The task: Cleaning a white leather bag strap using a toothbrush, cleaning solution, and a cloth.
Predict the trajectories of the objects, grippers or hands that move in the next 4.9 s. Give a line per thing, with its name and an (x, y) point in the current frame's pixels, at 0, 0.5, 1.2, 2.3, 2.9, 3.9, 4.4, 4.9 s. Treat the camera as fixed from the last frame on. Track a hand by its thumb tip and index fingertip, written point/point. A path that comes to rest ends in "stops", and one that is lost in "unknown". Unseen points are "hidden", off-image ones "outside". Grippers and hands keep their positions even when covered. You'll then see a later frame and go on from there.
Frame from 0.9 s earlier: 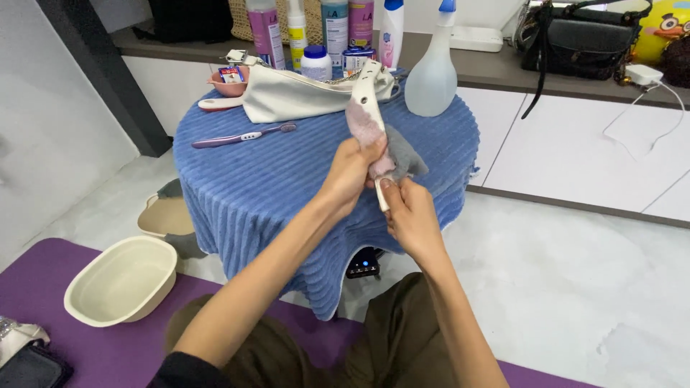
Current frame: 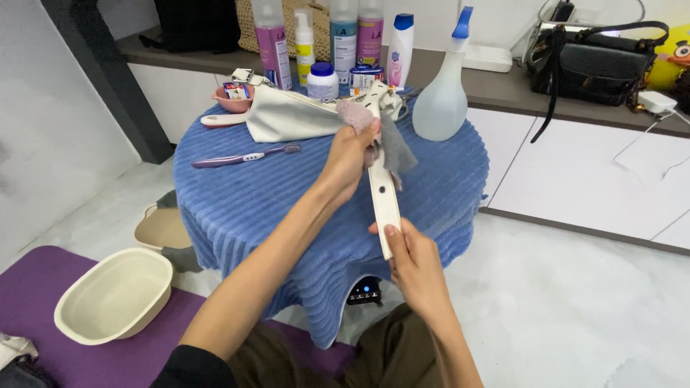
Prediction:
white leather strap with eyelets: (379, 172) (378, 163) (375, 163) (370, 130) (378, 172) (371, 179) (377, 177) (375, 160)
pink and grey cloth: (377, 134) (375, 121) (372, 137) (373, 151) (373, 158) (366, 125) (360, 114) (366, 128)
left hand: (380, 120)/(378, 135) (380, 124)/(378, 122) (377, 116)/(377, 126) (380, 159)/(383, 162) (383, 134)/(387, 153) (368, 103)/(377, 108) (362, 100)/(367, 108) (376, 131)/(373, 147)
right hand: (390, 226)/(370, 233) (378, 188)/(394, 173) (381, 178)/(381, 176) (367, 179)/(362, 190) (378, 197)/(366, 213) (385, 239)/(377, 258) (375, 226)/(378, 221) (365, 154)/(361, 189)

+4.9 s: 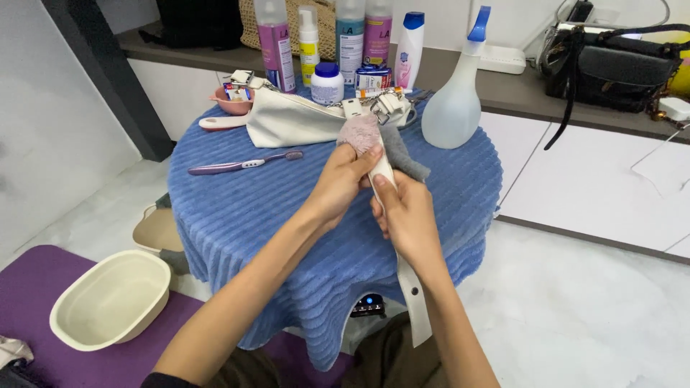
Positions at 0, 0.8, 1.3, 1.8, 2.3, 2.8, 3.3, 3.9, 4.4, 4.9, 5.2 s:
white leather strap with eyelets: (385, 178) (371, 209) (376, 215) (386, 186) (367, 215) (362, 232) (367, 200) (372, 209) (372, 237) (539, 242) (522, 230)
pink and grey cloth: (375, 142) (359, 134) (356, 127) (373, 154) (351, 137) (337, 119) (360, 125) (354, 131) (325, 117) (186, 125) (219, 130)
left hand: (386, 147)/(383, 163) (355, 118)/(360, 120) (355, 125)/(358, 120) (384, 164)/(390, 181) (354, 125)/(352, 138) (338, 108)/(348, 112) (344, 114)/(368, 119) (354, 111)/(363, 124) (316, 100)/(321, 118) (194, 106)/(186, 104) (212, 116)/(214, 96)
right hand: (374, 171)/(369, 208) (377, 240)/(358, 252) (374, 248)/(365, 244) (378, 184)/(369, 208) (367, 222)/(352, 227) (368, 251)/(349, 255) (361, 192)/(352, 199) (366, 214)/(353, 228) (377, 259)/(360, 276) (549, 290)/(522, 261) (513, 260)/(498, 216)

